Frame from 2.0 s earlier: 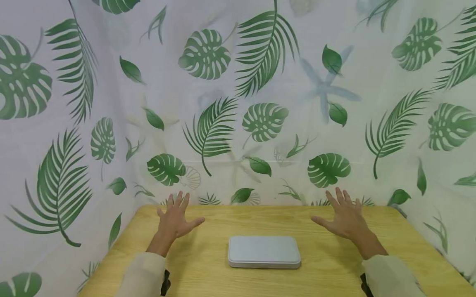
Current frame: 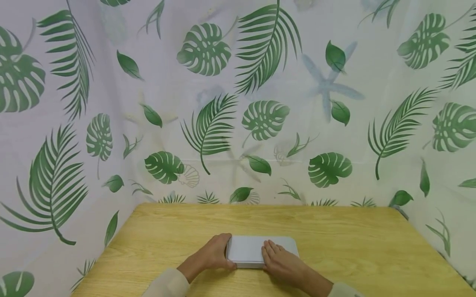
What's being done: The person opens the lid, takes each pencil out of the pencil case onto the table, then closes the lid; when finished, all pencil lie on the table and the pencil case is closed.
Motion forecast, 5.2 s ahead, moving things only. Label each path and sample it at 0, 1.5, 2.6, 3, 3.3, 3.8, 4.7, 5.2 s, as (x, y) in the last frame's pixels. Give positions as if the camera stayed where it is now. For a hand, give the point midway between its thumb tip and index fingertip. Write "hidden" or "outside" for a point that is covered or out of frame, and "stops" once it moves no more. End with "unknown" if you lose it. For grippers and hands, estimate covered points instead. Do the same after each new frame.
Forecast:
white hinged pencil case: (262, 251) (262, 239) stops
black pencil: hidden hidden hidden hidden hidden (256, 238) (313, 226) (322, 237)
left hand: (243, 244) (241, 233) stops
right hand: (268, 248) (268, 209) (285, 235) (284, 240) (284, 242) (284, 239) (321, 230) (328, 240)

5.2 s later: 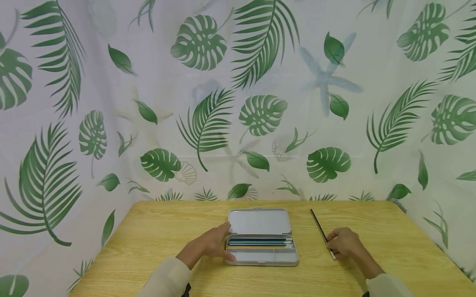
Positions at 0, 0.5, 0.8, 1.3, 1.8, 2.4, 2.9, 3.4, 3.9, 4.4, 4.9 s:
teal pencil: hidden hidden hidden (257, 242) (257, 241) (263, 226) (290, 212) (325, 225) (329, 234) (326, 234) (320, 229)

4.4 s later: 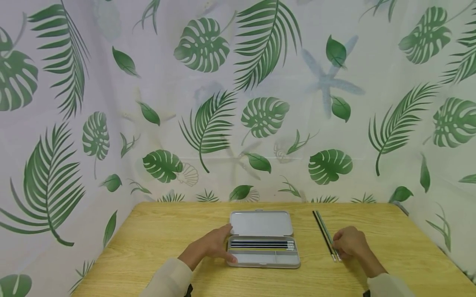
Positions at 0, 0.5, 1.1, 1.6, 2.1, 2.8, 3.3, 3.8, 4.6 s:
yellow pencil: (260, 249) (260, 249) (260, 249) (260, 249) (260, 247) (281, 217) (320, 220) (333, 234) (332, 235)
right hand: (331, 234) (298, 226) (282, 239) (280, 242) (280, 242) (293, 222) (323, 221) (336, 231) (330, 226)

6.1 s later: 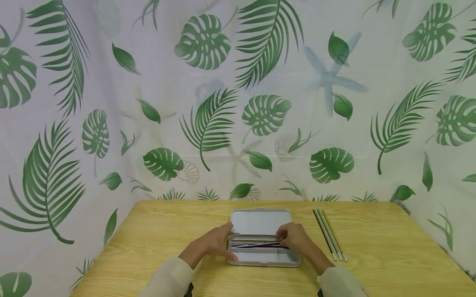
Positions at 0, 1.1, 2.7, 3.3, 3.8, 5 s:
dark navy pencil: (260, 245) (301, 212) (342, 234) stops
right hand: (283, 234) (311, 217) (336, 228) (289, 230) (283, 238) (283, 240)

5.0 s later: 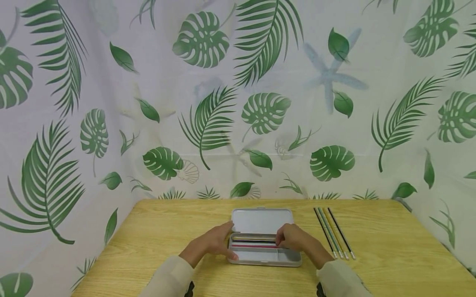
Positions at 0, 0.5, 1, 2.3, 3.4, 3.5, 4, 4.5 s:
red pencil: (261, 247) (261, 245) (262, 245) (337, 222) (347, 235) stops
right hand: (283, 238) (282, 238) (282, 237) (337, 220) (337, 222) (325, 220) (287, 232) (282, 238)

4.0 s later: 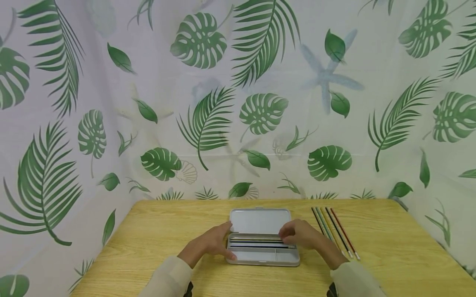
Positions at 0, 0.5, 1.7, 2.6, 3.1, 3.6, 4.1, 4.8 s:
dark blue pencil: (260, 247) (259, 247) (279, 220) (341, 224) (352, 233) (349, 231) stops
right hand: (285, 232) (280, 238) (291, 222) (341, 221) (353, 230) (347, 222) (303, 221) (279, 240)

